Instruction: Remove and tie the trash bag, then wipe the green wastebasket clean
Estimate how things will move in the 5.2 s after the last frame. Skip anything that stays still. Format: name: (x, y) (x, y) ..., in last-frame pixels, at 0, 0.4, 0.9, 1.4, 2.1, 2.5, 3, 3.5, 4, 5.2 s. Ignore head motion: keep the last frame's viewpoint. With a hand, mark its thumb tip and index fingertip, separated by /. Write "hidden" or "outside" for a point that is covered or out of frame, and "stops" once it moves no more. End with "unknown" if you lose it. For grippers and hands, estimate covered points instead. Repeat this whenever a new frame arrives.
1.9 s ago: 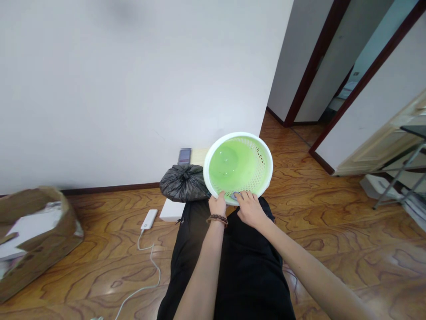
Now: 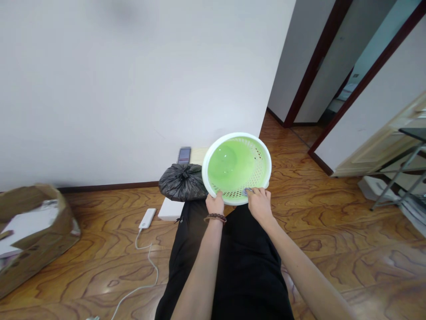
small gray-blue cloth: (247, 191) (235, 196) (236, 195) (238, 193) (249, 187) (237, 193) (241, 197) (243, 193) (245, 192) (238, 194)
right hand: (248, 195)/(244, 191) (241, 199)/(237, 194) (240, 198)/(236, 193) (242, 197)/(238, 191) (251, 194)/(247, 188) (243, 200)/(237, 194) (243, 202)/(240, 194) (247, 197)/(243, 192) (248, 197)/(244, 190) (243, 199)/(238, 192)

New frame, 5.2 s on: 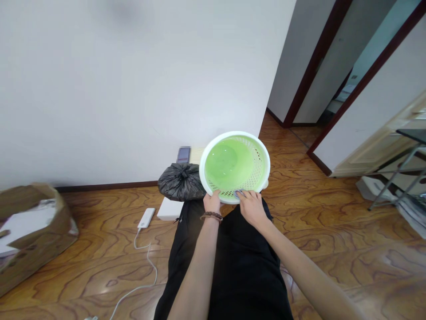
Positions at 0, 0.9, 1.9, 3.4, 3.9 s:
small gray-blue cloth: (238, 194) (235, 195) (235, 193) (242, 189) (249, 184)

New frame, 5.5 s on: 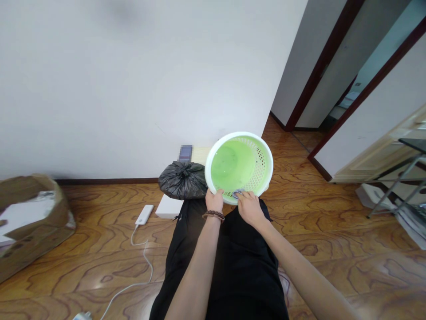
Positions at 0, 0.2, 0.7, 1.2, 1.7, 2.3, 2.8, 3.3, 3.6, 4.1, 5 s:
small gray-blue cloth: (238, 193) (242, 191) (234, 194) (241, 192) (248, 187) (243, 190) (238, 192) (239, 194) (248, 189) (248, 190) (244, 193)
left hand: (222, 190)/(218, 186) (221, 191)/(218, 185) (221, 191)/(217, 185) (212, 186)/(208, 183) (219, 191)/(214, 184) stops
right hand: (241, 199)/(237, 194) (245, 199)/(240, 191) (239, 205)/(232, 194) (246, 201)/(240, 195) (248, 193)/(245, 191) (245, 195)/(240, 192) (243, 197)/(237, 193) (243, 200)/(237, 195) (250, 198)/(244, 192) (249, 199)/(244, 192) (244, 201)/(240, 194)

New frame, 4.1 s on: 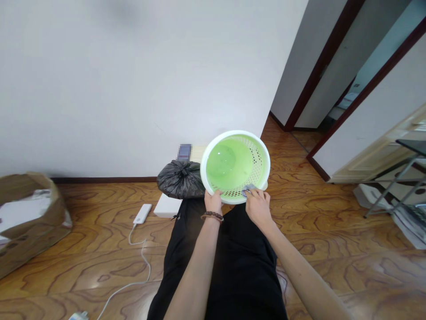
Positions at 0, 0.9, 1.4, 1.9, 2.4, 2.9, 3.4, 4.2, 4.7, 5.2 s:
small gray-blue cloth: (248, 189) (243, 193) (242, 193) (233, 195) (229, 196) (227, 197) (228, 196) (233, 195) (229, 196) (226, 194)
right hand: (249, 199)/(243, 192) (243, 200)/(239, 194) (240, 203)/(238, 195) (234, 207)/(232, 197) (229, 207)/(227, 197) (228, 209)/(228, 197) (227, 214)/(227, 197) (237, 206)/(233, 196) (231, 208)/(228, 196) (230, 201)/(228, 194)

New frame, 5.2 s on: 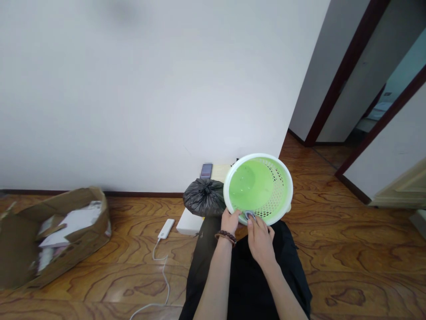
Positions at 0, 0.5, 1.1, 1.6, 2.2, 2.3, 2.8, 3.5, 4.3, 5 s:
left hand: (242, 212)/(240, 207) (241, 210)/(238, 205) (237, 203)/(237, 204) unknown
right hand: (253, 223)/(250, 215) (255, 222)/(253, 214) (258, 227)/(251, 216) (253, 232)/(250, 220) (260, 231)/(253, 220) (262, 232)/(256, 220) (256, 226)/(253, 219) stops

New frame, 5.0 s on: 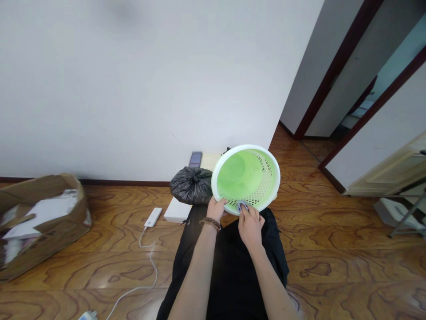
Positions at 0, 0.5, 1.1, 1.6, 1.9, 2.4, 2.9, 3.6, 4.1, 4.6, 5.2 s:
small gray-blue cloth: (242, 206) (238, 208) (235, 206) (240, 207) (233, 206) (235, 208) (236, 208) (231, 208) (237, 208) (232, 208) (240, 210)
left hand: (228, 202)/(225, 196) (228, 203)/(226, 197) (227, 201)/(225, 196) (228, 202)/(226, 197) (228, 202)/(226, 197) (230, 200)/(228, 197) (230, 198)/(225, 196) (224, 193)/(217, 188) (225, 196)/(218, 188) (225, 196)/(222, 191) (226, 197)/(218, 189)

